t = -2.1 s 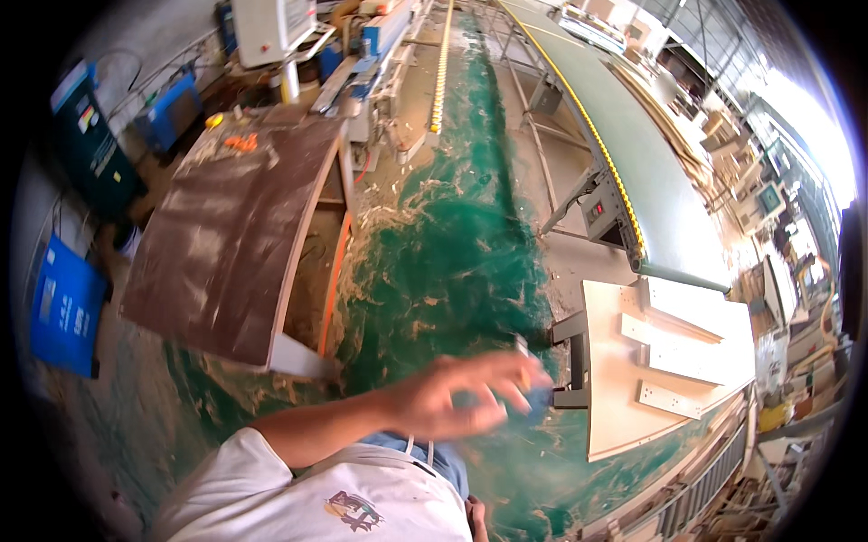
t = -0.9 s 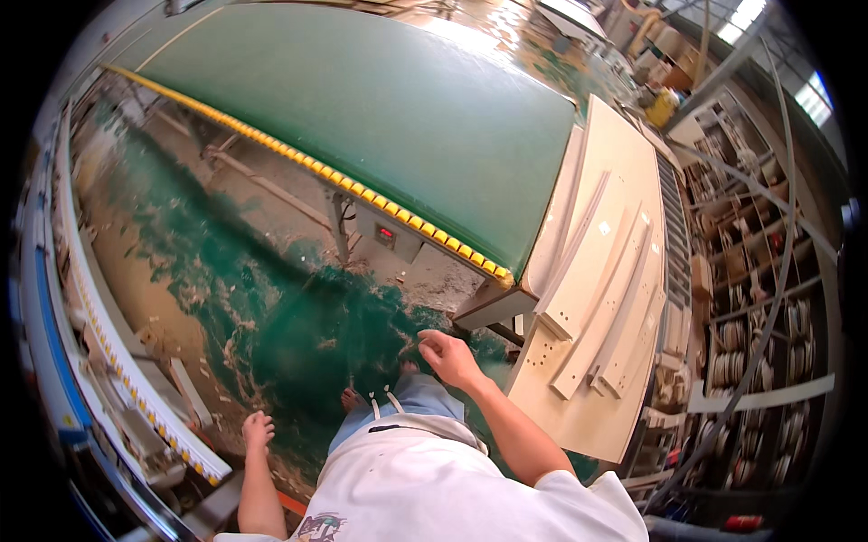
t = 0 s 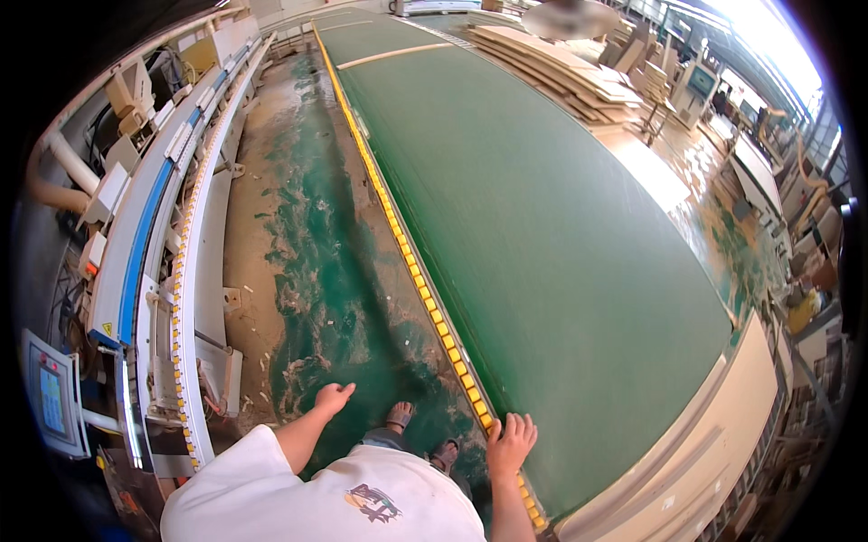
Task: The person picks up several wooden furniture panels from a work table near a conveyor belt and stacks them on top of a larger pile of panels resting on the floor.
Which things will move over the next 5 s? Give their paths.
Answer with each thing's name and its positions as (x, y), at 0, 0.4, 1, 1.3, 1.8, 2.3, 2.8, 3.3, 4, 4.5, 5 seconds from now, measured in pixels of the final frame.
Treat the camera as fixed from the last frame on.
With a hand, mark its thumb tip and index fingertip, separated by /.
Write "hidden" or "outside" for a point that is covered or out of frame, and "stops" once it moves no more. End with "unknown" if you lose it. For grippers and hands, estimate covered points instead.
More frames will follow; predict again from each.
cigarette: hidden hidden hidden (431, 269) (607, 485) (612, 527) (597, 524) (593, 522) (577, 425) hidden hidden
left hand: (354, 387)/(347, 396) (380, 386)/(371, 385) (375, 335)/(368, 327) (434, 299)/(441, 270) (539, 524)/(614, 539) outside outside outside (513, 458)/(593, 437) (332, 360)/(334, 360) (327, 380)/(327, 389)
right hand: (499, 423)/(513, 414) (502, 419)/(508, 416) (501, 424)/(506, 419) (502, 425)/(509, 419) (508, 425)/(516, 420) (510, 426)/(516, 421) (512, 427)/(516, 422) (512, 427)/(516, 422) (513, 427)/(517, 422) (512, 424)/(520, 418) (509, 377)/(525, 369)

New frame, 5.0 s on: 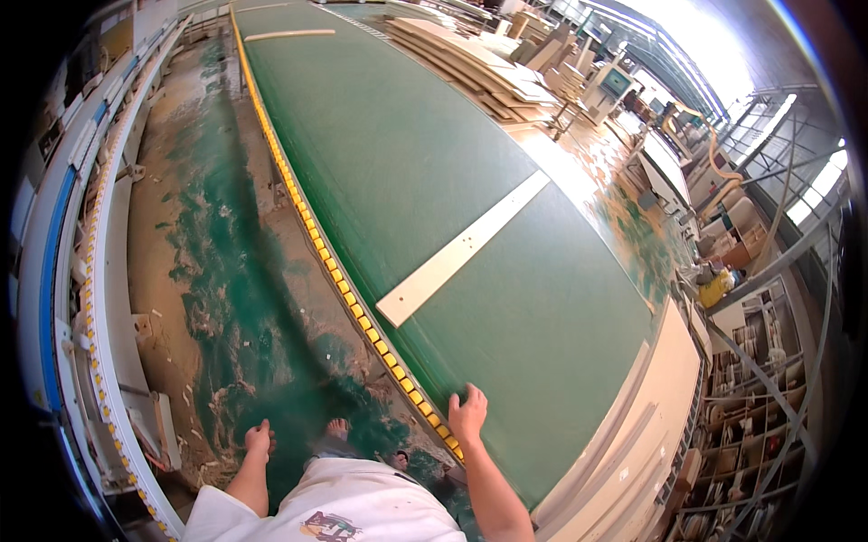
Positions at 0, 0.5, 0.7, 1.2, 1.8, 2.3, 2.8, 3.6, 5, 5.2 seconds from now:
narrow wooden strip with drilled holes: (465, 245) (503, 276) (539, 315) (643, 463) outside (606, 535) (610, 519) stops
left hand: (266, 420)/(268, 429) (258, 417)/(256, 414) (259, 418)/(257, 415) (285, 417)/(283, 416) (346, 431)/(346, 430) (356, 433)/(358, 426) (367, 441)/(359, 435) (349, 396)/(342, 385) (283, 465)/(277, 464) (281, 441)/(276, 441)
right hand: (456, 395)/(470, 385) (430, 354)/(466, 353) (451, 376)/(487, 373) (537, 499)/(553, 487) outside outside outside (505, 472)/(509, 469) (494, 469)/(494, 468) (505, 459)/(507, 456)

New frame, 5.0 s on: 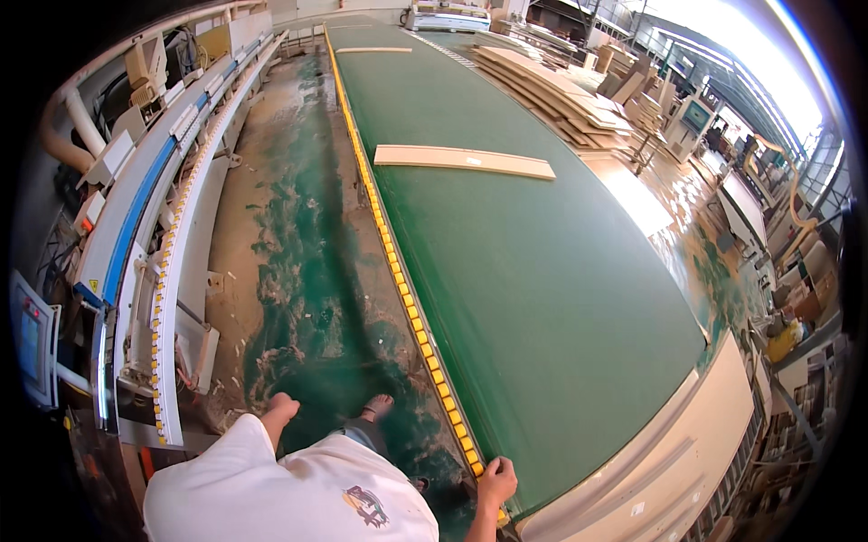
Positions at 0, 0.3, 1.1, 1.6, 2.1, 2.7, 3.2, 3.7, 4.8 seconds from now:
grooved wooden panel with white label: (465, 160) (465, 160) (465, 160) (477, 187) (601, 330) (654, 531) (652, 522) (624, 524) (630, 530)
left hand: (300, 406)/(295, 406) (307, 387)/(303, 387) (286, 352)/(287, 354) (276, 358)/(278, 361) (300, 309)/(301, 311) (318, 322)/(316, 326) (341, 268)/(338, 262) outside outside/(537, 528)
right hand: (495, 459)/(496, 459) (508, 449)/(513, 448) (479, 260)/(505, 260) (499, 264)/(532, 281) (602, 380)/(610, 390) (586, 525)/(613, 530) (580, 524)/(610, 527) outside outside

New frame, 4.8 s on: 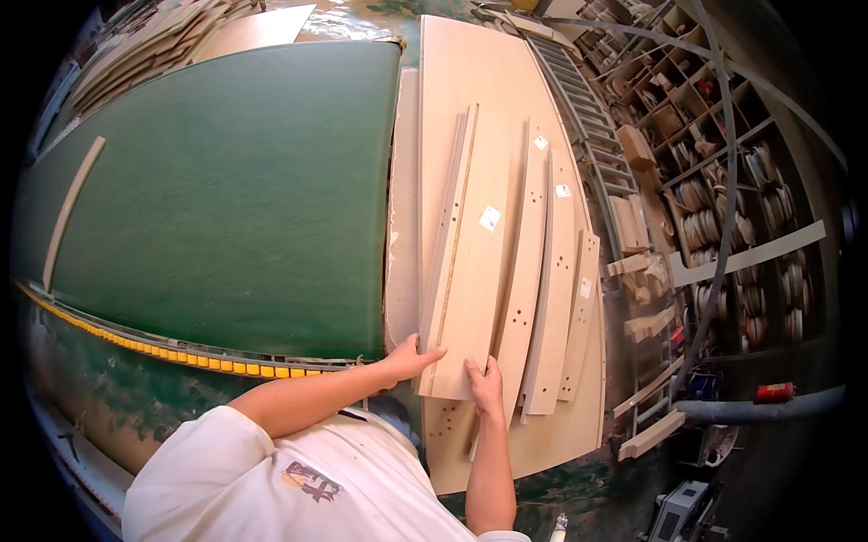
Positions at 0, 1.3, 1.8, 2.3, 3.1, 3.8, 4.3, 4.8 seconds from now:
grooved wooden panel with white label: (472, 251) (572, 293) (579, 281) stops
grooved wooden panel with white label: (72, 210) (72, 210) (72, 210) (110, 217) (173, 201) (317, 207) (459, 215) (459, 218)
left hand: (440, 348)/(413, 333) (574, 259)/(541, 261) (265, 270)/(267, 272) (129, 287)/(126, 286) (177, 298)/(160, 283) (306, 304)/(300, 301) (385, 318)/(374, 306) (287, 303)/(289, 287)
right hand: (467, 360)/(472, 356) (572, 407)/(578, 393) (563, 369)/(581, 358) (346, 325)/(355, 323) (215, 333)/(214, 300) (362, 296)/(356, 315) (442, 302)/(465, 282) (433, 307)/(440, 282)

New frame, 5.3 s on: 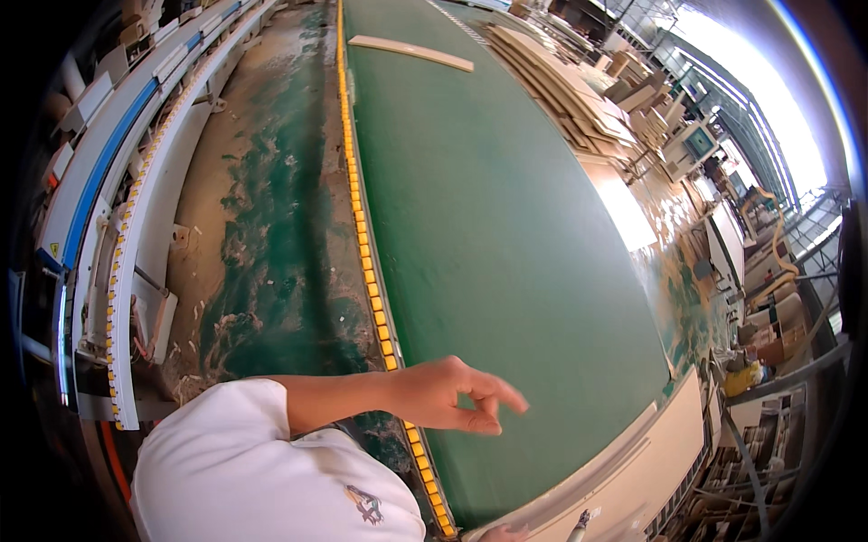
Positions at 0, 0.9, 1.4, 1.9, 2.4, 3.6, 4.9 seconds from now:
grooved wooden panel with white label: (411, 51) (411, 51) (411, 51) (411, 51) (411, 51) (476, 215) outside
cigarette: (579, 526) (457, 418) (416, 432) stops
left hand: (501, 432)/(522, 413) (236, 419)/(260, 446) (247, 174)/(266, 164) (286, 266)/(288, 253) (375, 137)/(377, 127) (392, 270)/(387, 276) (519, 530)/(516, 522)
right hand: (511, 519)/(532, 519) (380, 374)/(401, 347) (379, 335)/(402, 309) (363, 298)/(388, 284) (363, 226)/(387, 223) (381, 324)/(393, 326) outside

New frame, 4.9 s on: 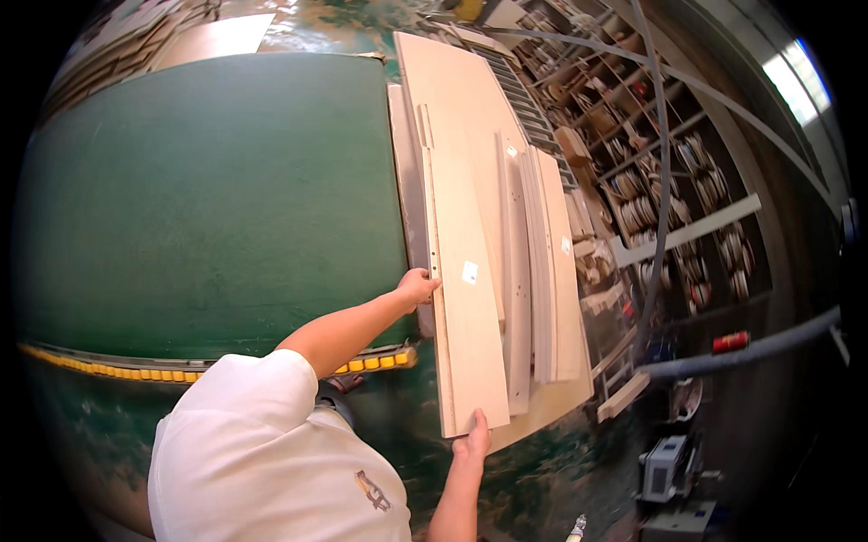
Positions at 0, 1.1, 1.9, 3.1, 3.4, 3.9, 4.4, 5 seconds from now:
grooved wooden panel with white label: (464, 291) (476, 237) stops
cigarette: (576, 528) (576, 528) outside hidden hidden hidden hidden hidden
left hand: (441, 278)/(433, 276) (455, 281)/(439, 270) outside (378, 430)/(379, 409) (372, 449)/(364, 437) (339, 458)/(335, 450) (302, 408)/(300, 403) (326, 438)/(320, 431)
right hand: (477, 409)/(479, 404) (499, 454)/(497, 447) (557, 385)/(552, 382) (569, 359)/(552, 357) (566, 359)/(553, 355) (567, 361)/(556, 356) stops

